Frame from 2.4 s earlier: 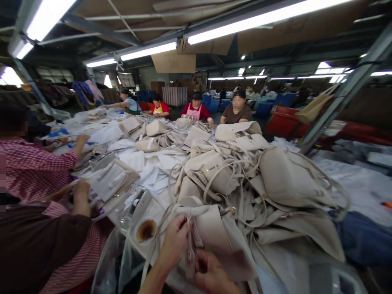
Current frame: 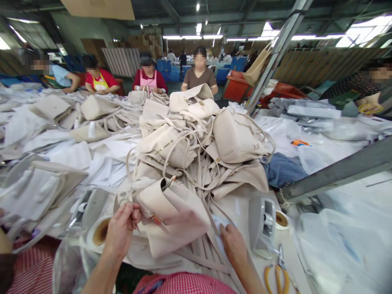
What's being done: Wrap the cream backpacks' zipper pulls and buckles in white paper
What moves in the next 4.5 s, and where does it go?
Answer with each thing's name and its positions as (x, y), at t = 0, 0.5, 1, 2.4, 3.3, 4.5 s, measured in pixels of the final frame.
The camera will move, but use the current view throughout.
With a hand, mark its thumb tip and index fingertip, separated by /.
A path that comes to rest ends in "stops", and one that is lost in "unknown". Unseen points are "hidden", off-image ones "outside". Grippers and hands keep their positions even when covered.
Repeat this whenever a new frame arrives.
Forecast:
cream backpack: (168, 216) (160, 211) (155, 224) (148, 216) (152, 225) (155, 224)
white wrapping paper sheet: (220, 230) (200, 242) (163, 262) (128, 226) (136, 251) (152, 221)
left hand: (135, 203)/(138, 207) (127, 204)/(138, 210) (128, 210)/(135, 215) (120, 234)/(118, 235) (124, 232)/(131, 238) (133, 213)/(138, 216)

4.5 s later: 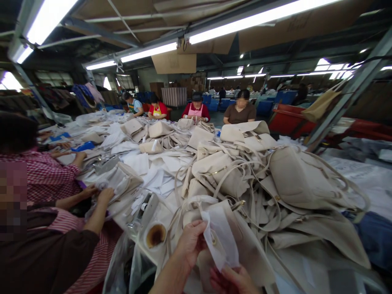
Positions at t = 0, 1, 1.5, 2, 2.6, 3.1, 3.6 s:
cream backpack: (230, 241) (225, 236) (229, 242) (227, 244) (222, 248) (224, 248) (221, 254)
white wrapping paper sheet: (220, 238) (221, 238) (217, 249) (204, 252) (196, 257) (196, 254) (193, 254)
left hand: (212, 223)/(209, 228) (213, 226)/(209, 235) (214, 224)/(213, 229) (205, 232)/(202, 233) (193, 234)/(189, 238) (196, 237)/(199, 237) (196, 236)/(196, 235)

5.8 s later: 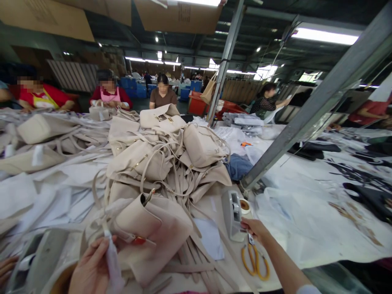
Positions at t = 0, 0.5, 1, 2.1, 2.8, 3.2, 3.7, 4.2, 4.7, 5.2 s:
cream backpack: (150, 233) (148, 232) (126, 248) hidden (122, 250) (124, 249) (128, 250) (124, 254) stops
white wrapping paper sheet: (113, 261) (114, 252) (105, 262) (109, 273) (95, 279) (93, 263) (92, 265) (90, 269) (92, 268) (94, 280)
piece of clear tape: hidden hidden (122, 259) (108, 249) (95, 260) (93, 257) (92, 260) (92, 261) (91, 260) hidden
left hand: (108, 242)/(105, 240) (112, 234)/(107, 235) (102, 245)/(103, 249) unknown

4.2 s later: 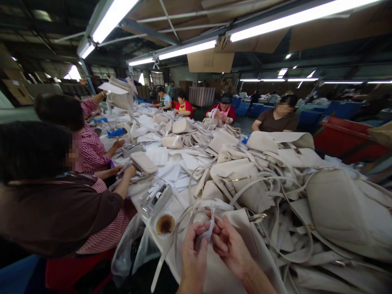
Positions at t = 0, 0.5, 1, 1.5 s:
white wrapping paper sheet: (208, 234) (208, 233) (207, 243) (207, 242)
left hand: (209, 235)/(205, 229) (207, 236)/(212, 237) (209, 235)/(204, 238) (210, 233)/(209, 233)
right hand: (222, 216)/(208, 217) (217, 223)/(206, 217) (214, 235)/(206, 217) (211, 229)/(205, 217)

